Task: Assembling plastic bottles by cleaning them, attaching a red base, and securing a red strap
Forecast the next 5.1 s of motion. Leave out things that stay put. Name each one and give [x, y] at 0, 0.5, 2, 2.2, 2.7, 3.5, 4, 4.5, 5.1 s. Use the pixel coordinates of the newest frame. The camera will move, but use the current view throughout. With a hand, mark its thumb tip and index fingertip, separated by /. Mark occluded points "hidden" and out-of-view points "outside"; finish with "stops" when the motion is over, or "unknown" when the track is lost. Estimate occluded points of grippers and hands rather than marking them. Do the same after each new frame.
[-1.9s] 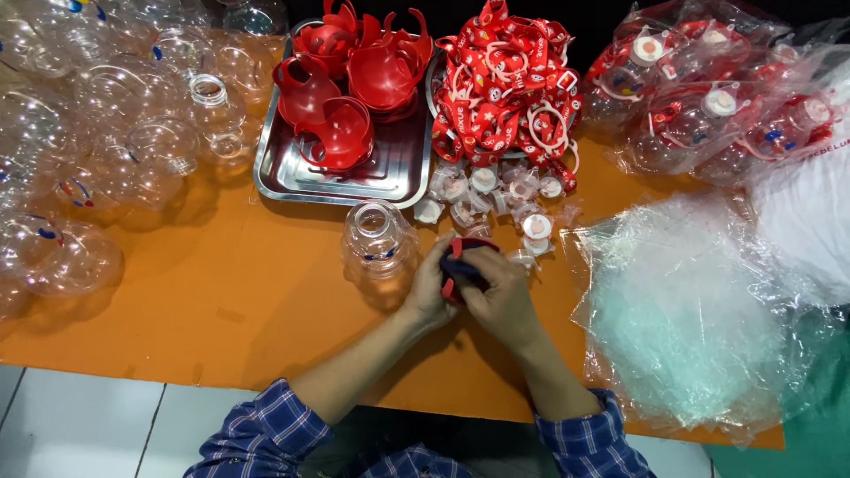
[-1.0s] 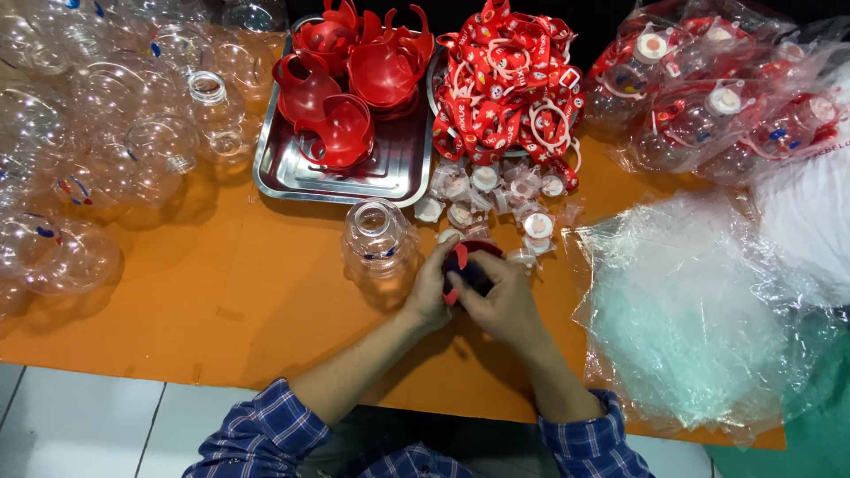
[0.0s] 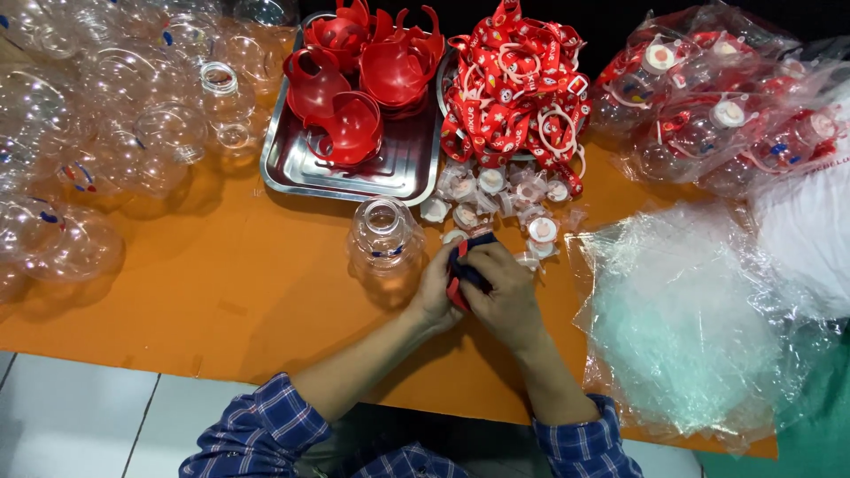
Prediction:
dark blue cloth: [471, 266] [477, 279] [473, 296] [482, 288] [468, 292] [474, 285] [468, 296] [468, 292] [460, 316]
right hand: [462, 276]/[461, 261] [473, 291]/[469, 277] [459, 309]/[451, 291] [474, 298]/[473, 286] [456, 302]/[447, 287] [458, 285]/[459, 271] [451, 306]/[452, 293] [458, 300]/[453, 287] [454, 324]/[444, 317]

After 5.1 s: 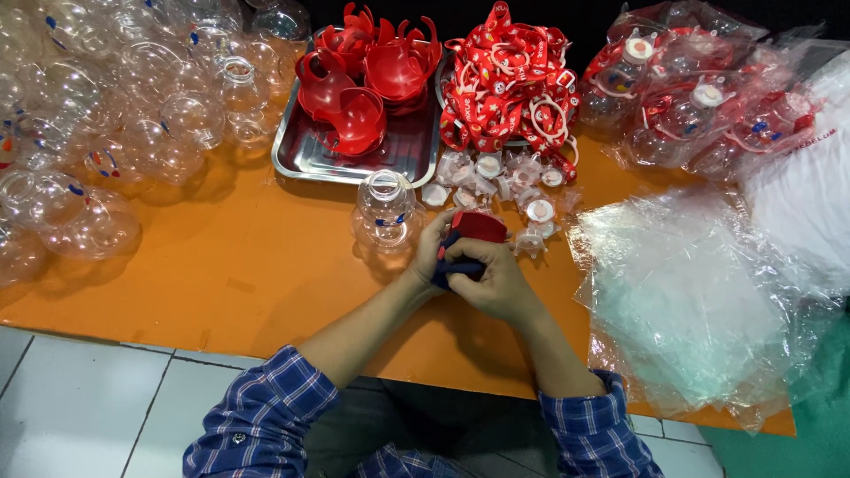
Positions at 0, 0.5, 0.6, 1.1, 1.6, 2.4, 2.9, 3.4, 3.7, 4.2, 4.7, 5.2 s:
red plastic base: [474, 236] [465, 249] [463, 250] [467, 256] [471, 247] [463, 241] [469, 232] [478, 222] [497, 208] [508, 215] [465, 262] [448, 266]
dark blue cloth: [458, 266] [471, 243] [472, 242] [478, 229] [483, 249] [484, 282] [492, 257] [479, 269] stops
left hand: [463, 203]/[481, 217] [464, 212]/[482, 223] [463, 214]/[481, 224] [465, 217]/[485, 226] [463, 216]/[475, 230] [463, 199]/[480, 211] [458, 200]/[473, 190] [461, 208]/[466, 201] [468, 219]/[467, 196] [430, 183]/[361, 151] [413, 206]/[387, 160] [421, 193]/[401, 178]
right hand: [453, 276]/[443, 268] [463, 253]/[460, 237] [462, 250]/[460, 234] [471, 240]/[471, 225] [470, 264]/[474, 257] [482, 292]/[472, 276] [498, 266]/[497, 242] [478, 248]/[482, 220] [516, 223]/[510, 222] [538, 219]/[530, 219] [489, 244]/[481, 247] [463, 245]/[461, 252]

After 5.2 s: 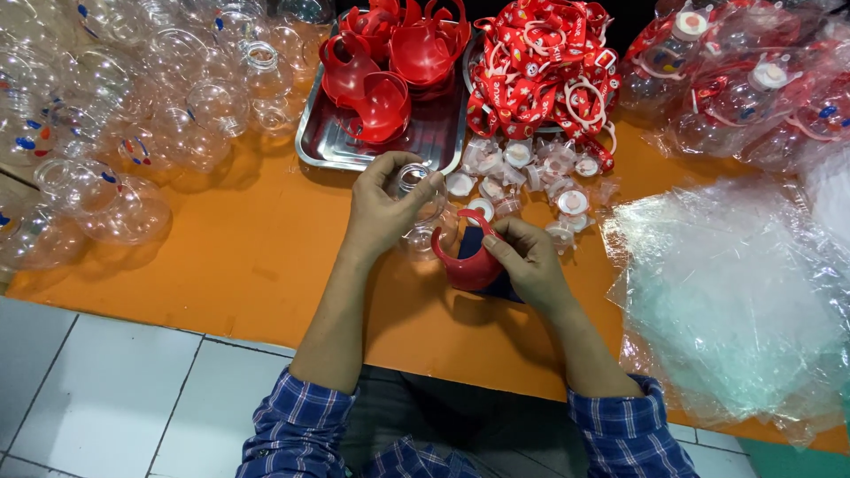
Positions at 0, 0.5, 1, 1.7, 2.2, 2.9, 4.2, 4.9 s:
red plastic base: [469, 258] [455, 252] [458, 252] [458, 240] [465, 228] [486, 198] [490, 213] [447, 206]
clear plastic bottle: [420, 208] [435, 203] [440, 207] [451, 219] [453, 207] [476, 184] [491, 200] [444, 198]
left hand: [442, 180]/[422, 165] [474, 224]/[444, 161] [451, 231]/[440, 160] [464, 250]/[457, 174] [484, 214]/[439, 162] [490, 227]/[448, 159] [503, 248]/[478, 168] [459, 240]/[444, 164]
right hand: [486, 237]/[483, 243] [470, 231]/[464, 242] [472, 231]/[469, 241] [476, 217]/[471, 231] [438, 261]/[500, 181] [485, 230]/[505, 174] [521, 213]/[518, 177] [478, 221]/[478, 197]

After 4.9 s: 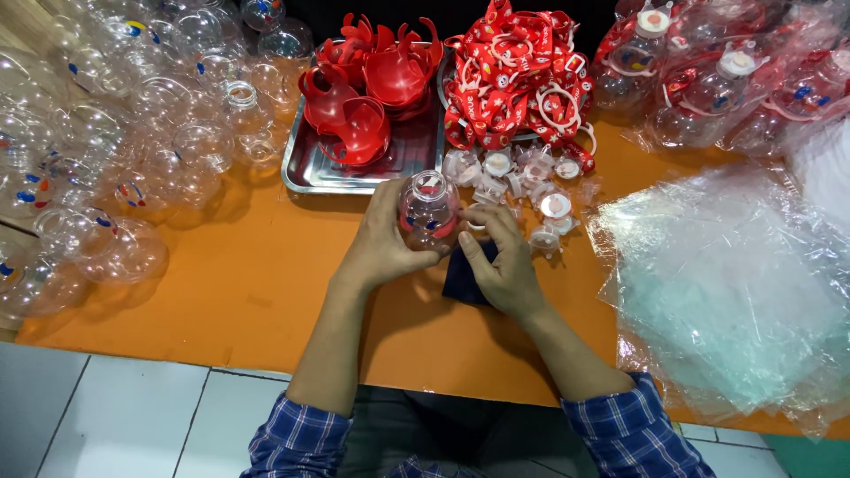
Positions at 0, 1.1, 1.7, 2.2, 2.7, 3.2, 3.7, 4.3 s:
red plastic base: [429, 223] [407, 222] [418, 224] [427, 217] [421, 218] stops
clear plastic bottle: [429, 215] [405, 214] [418, 220] stops
white bottle cap: hidden hidden hidden [462, 181] [441, 193] [426, 194] [421, 196] [418, 198]
left hand: [444, 255]/[422, 184] [425, 253]/[393, 186] [447, 249]/[412, 188] [452, 242]/[422, 178] [455, 241]/[425, 181] [446, 242]/[417, 183] [447, 245]/[420, 186] [448, 244]/[425, 187]
right hand: [459, 235]/[459, 212] [440, 234]/[444, 219] [453, 226]/[450, 201] [471, 191]/[467, 170] [436, 170]/[427, 174] [418, 177]/[425, 147] [424, 214]/[402, 172] [416, 220]/[401, 176]

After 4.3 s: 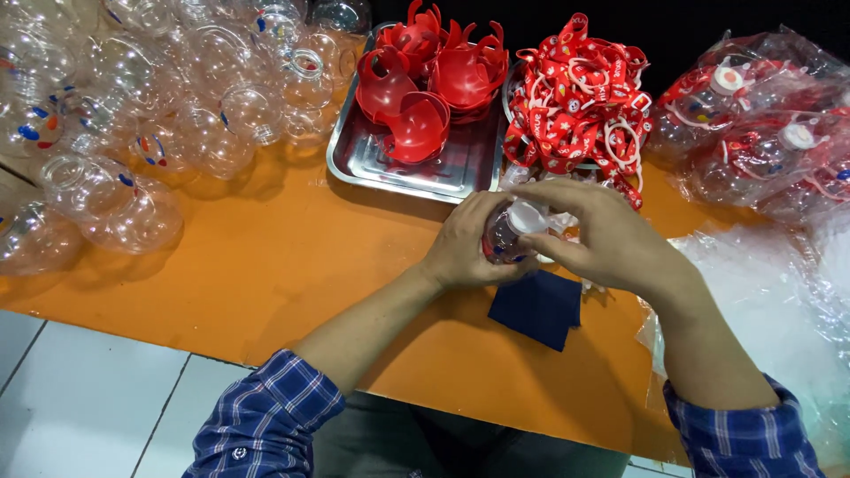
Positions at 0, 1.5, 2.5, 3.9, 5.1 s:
clear plastic bottle: [509, 234] [513, 243] [511, 251] stops
white bottle cap: [527, 216] [584, 233] hidden hidden hidden
red strap with pink ring: hidden hidden [611, 130] [722, 331] [599, 326]
left hand: [532, 267]/[517, 202] [534, 281]/[523, 214] [476, 221]/[491, 193] [638, 277]/[633, 203] [419, 293]/[442, 255]
right hand: [522, 240]/[510, 189] [583, 247]/[573, 235] [601, 139]/[606, 120] [790, 231]/[756, 234] [788, 309]/[774, 293]

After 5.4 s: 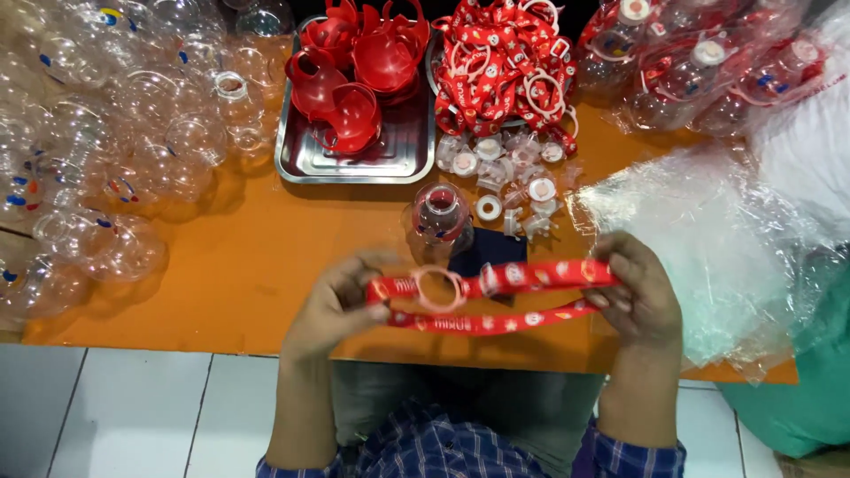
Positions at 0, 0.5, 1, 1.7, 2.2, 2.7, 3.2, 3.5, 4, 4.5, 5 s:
red strap with pink ring: [485, 293] [486, 274] [481, 283] [479, 283] [475, 284] [440, 288] [431, 281] [433, 274] [444, 268] stops
left hand: [398, 316]/[401, 253] [376, 275]/[360, 245] [389, 274]/[386, 254] [387, 271]/[388, 253] [392, 275]/[391, 259] [405, 272]/[405, 260] [416, 256]/[416, 244] [415, 216]/[414, 223] [426, 194]/[426, 202] [419, 195]/[422, 201] [416, 188]/[414, 210]
right hand: [612, 261]/[596, 247] [628, 253]/[613, 251] [611, 270]/[602, 266] [598, 271]/[595, 269] [571, 277]/[574, 270] [450, 303]/[446, 289] [453, 257]/[445, 259] [446, 239]/[454, 245] [457, 205]/[463, 227] [459, 199]/[461, 220] [466, 196]/[465, 217]

